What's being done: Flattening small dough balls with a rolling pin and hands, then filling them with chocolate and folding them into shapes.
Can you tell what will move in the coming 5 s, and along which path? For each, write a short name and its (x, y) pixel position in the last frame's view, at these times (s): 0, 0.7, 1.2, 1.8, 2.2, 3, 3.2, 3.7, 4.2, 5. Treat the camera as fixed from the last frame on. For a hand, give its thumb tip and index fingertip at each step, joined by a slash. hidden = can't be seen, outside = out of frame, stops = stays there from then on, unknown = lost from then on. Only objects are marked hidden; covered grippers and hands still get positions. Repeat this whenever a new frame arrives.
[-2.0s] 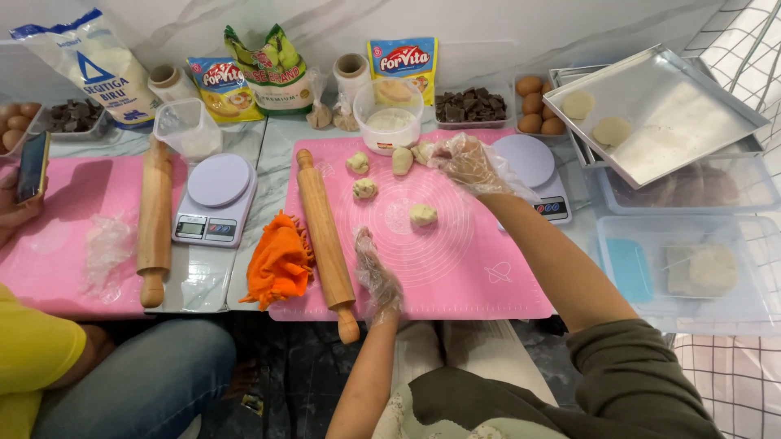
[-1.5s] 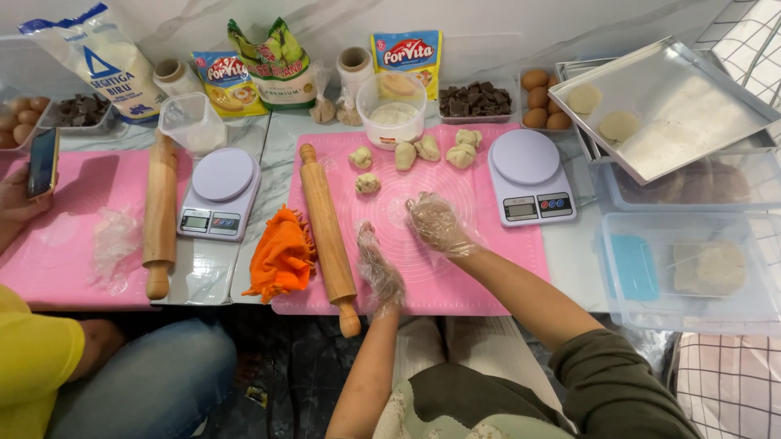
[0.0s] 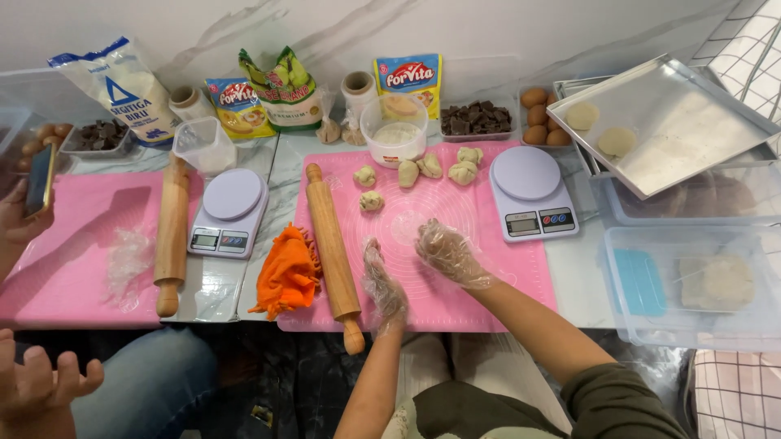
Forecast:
small pale dough ball: hidden (427, 249) (424, 248) (420, 246) (418, 245) (423, 252) (419, 255) (422, 254) (411, 238) (415, 250)
left hand: (378, 274)/(373, 254) (378, 266)/(373, 245) (377, 262)/(371, 244) (370, 257)/(366, 239) (370, 260)/(370, 238) (377, 263)/(372, 244) (380, 259)/(375, 240) (375, 261)/(378, 240) (378, 257)/(374, 237) (374, 258)/(373, 235)
right hand: (421, 247)/(415, 232) (429, 256)/(418, 233) (411, 256)/(413, 252) (427, 226)/(427, 222) (403, 241)/(416, 241) (427, 225)/(424, 221) (412, 255)/(412, 257) (415, 228)/(412, 227) (404, 247)/(406, 241) (403, 268)/(404, 242)

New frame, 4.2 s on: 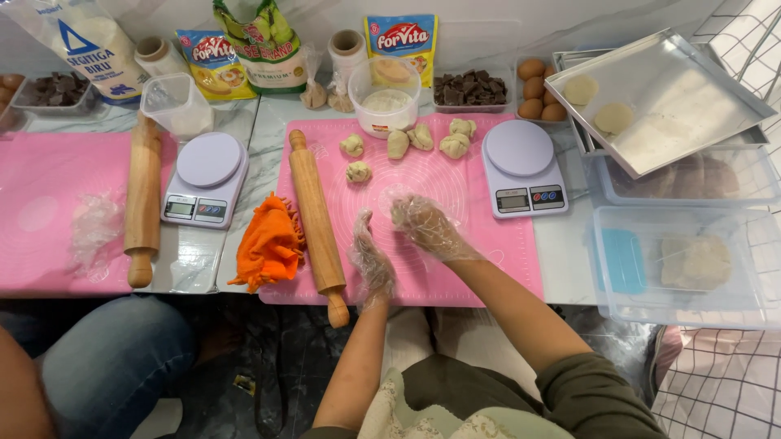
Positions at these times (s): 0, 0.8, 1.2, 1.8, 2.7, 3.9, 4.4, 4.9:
small pale dough ball: (402, 215) (405, 226) (406, 232) (403, 235) (404, 225) (404, 224) (399, 230) (400, 211)
left hand: (367, 233)/(363, 213) (363, 234)/(363, 211) (371, 227)/(365, 211) (365, 236)/(369, 214) (366, 234)/(369, 214) (343, 246)/(352, 219) (357, 250)/(362, 221) (338, 263)/(352, 237)
right hand: (394, 223)/(396, 217) (392, 245)/(393, 218) (397, 246)/(408, 218) (407, 244)/(395, 232) (401, 229)/(403, 235) (409, 215)/(408, 209) (398, 222)/(398, 217) (393, 223)/(394, 224)

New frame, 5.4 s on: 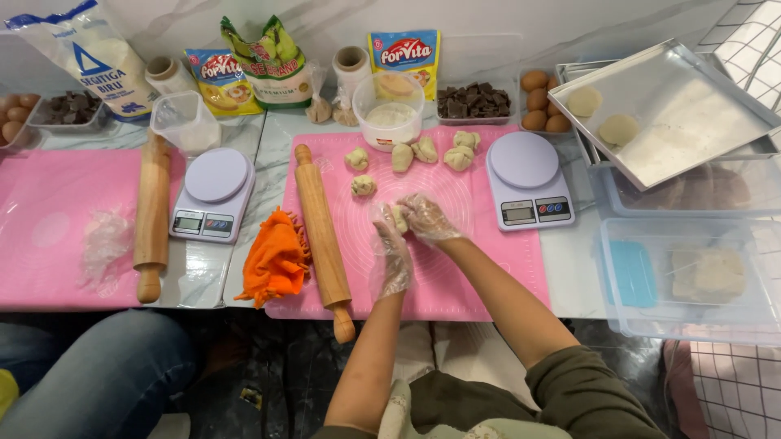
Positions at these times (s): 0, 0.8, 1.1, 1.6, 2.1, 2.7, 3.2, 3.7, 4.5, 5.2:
small pale dough ball: (399, 218) (408, 230) (406, 236) (402, 236) (399, 238) (397, 241) (401, 239) (404, 237) (398, 242) (397, 235)
left hand: (366, 232)/(376, 214) (345, 253)/(371, 227) (352, 267)/(372, 240) (369, 273)/(382, 237) (372, 262)/(386, 233) (382, 259)/(388, 243) (369, 269)/(380, 242) (387, 245)/(395, 229) (379, 264)/(373, 242) (330, 187)/(301, 191)
right hand: (403, 209)/(400, 196) (415, 215)/(413, 206) (402, 227)/(402, 221) (405, 234)/(400, 226) (397, 235)/(398, 226) (384, 249)/(395, 227) (401, 222)/(398, 211) (419, 219)/(404, 206) (411, 220)/(404, 215) (390, 248)/(387, 238)

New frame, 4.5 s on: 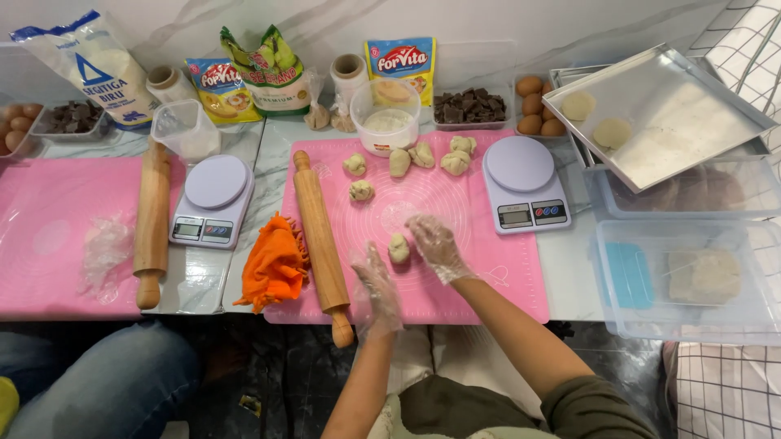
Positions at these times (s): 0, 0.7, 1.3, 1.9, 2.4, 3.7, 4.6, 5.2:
wooden rolling pin: (320, 240) (323, 239) (352, 222) (433, 191) (399, 237) (414, 242) (414, 242) (410, 256)
left hand: (380, 270)/(374, 249) (331, 194)/(303, 199) (360, 177)/(318, 176) (409, 266)/(406, 233) (340, 251)/(344, 232) (390, 231)/(380, 203) (380, 218)/(368, 223) (375, 244)/(371, 216)
right hand: (411, 227)/(405, 222) (391, 255)/(387, 244) (396, 238)/(398, 215) (431, 238)/(441, 198) (430, 258)/(429, 218) (425, 248)/(437, 237) (417, 261)/(435, 239) (416, 274)/(440, 260)

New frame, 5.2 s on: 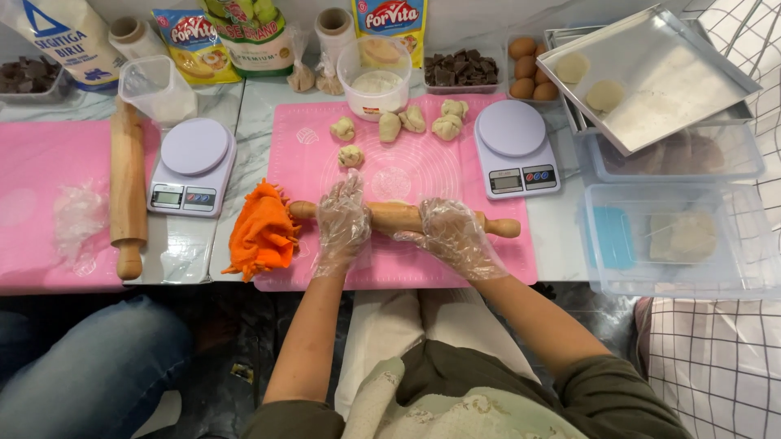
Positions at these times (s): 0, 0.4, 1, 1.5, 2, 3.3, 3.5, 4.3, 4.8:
wooden rolling pin: (402, 219) (401, 235) (403, 220) (405, 201) (403, 202) (404, 202) (405, 217) (405, 204) (400, 226)
left hand: (365, 208)/(362, 179) (360, 232)/(360, 206) (363, 202)/(362, 179) (368, 175)/(355, 140) (363, 185)/(356, 150) (366, 185)/(346, 162) (371, 194)/(349, 171) (372, 183)/(361, 153) (360, 218)/(350, 193)
right hand: (408, 237)/(431, 223) (399, 254)/(418, 222) (403, 227)/(422, 204) (407, 201)/(419, 177) (497, 195)/(476, 189) (417, 225)/(423, 196) (417, 234)/(418, 201) (401, 206)/(419, 199) (401, 239)/(413, 216)

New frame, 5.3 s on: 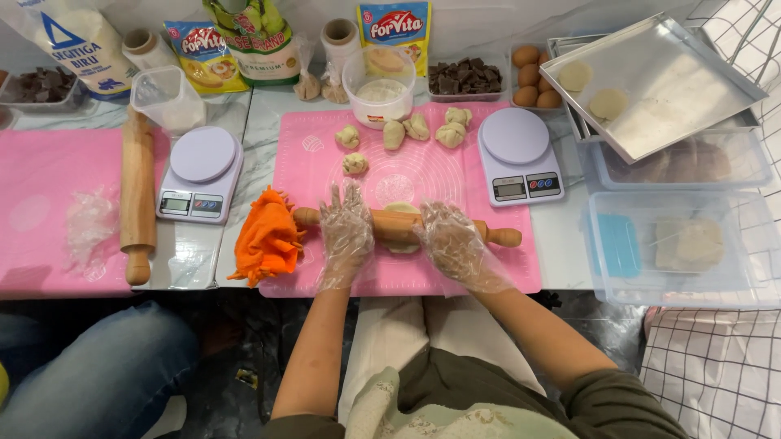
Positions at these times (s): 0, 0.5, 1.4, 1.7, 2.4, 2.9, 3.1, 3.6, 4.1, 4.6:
wooden rolling pin: (405, 227) (407, 206) (401, 234) (400, 243) (408, 206) (406, 213) (404, 222) (402, 243) (407, 219) (407, 196)
left hand: (368, 210)/(356, 187) (375, 171)/(354, 141) (363, 227)/(347, 204) (362, 239)/(346, 217) (381, 172)/(358, 143) (375, 189)/(360, 161) (369, 205)/(355, 177) (364, 242)/(348, 219) (374, 201)/(357, 174) (382, 163)/(359, 133)
right hand: (408, 235)/(413, 211) (425, 200)/(414, 178) (405, 253)/(413, 225) (404, 267)/(413, 238) (428, 198)/(419, 179) (418, 220)/(408, 196) (409, 233)/(410, 202) (405, 269)/(412, 236) (411, 226)/(417, 205) (426, 192)/(414, 171)

